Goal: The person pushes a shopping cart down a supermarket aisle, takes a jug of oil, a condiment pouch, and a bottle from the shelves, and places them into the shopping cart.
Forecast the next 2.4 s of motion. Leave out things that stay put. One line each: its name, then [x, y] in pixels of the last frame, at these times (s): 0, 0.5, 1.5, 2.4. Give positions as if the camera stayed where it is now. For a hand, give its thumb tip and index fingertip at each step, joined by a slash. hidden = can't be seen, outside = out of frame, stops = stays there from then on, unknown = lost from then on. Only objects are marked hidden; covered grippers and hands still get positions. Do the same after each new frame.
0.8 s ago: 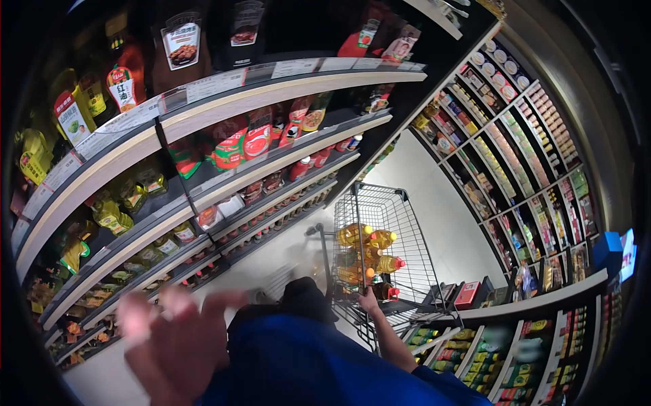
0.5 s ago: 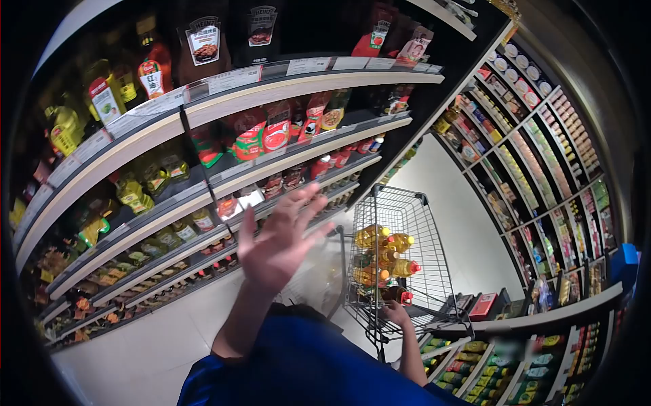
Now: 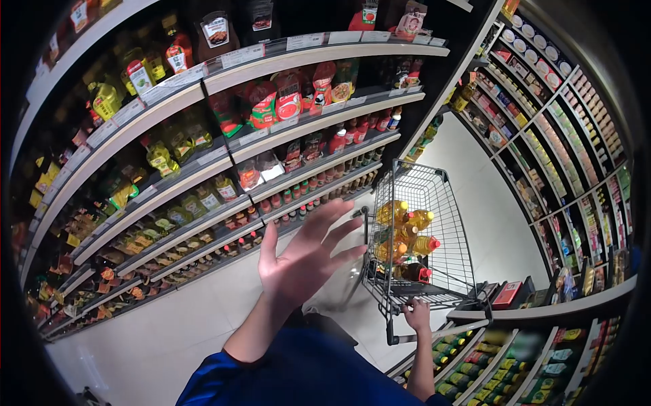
wire shopping cart: [421, 247] [408, 256] [357, 282] [284, 308]
left hand: [264, 222]/[335, 199] [184, 306]/[236, 290] [133, 395]/[131, 395] [110, 370]/[109, 372]
right hand: [403, 307]/[408, 305] [406, 326]/[415, 322] [357, 308]/[356, 310] [263, 302]/[260, 319]

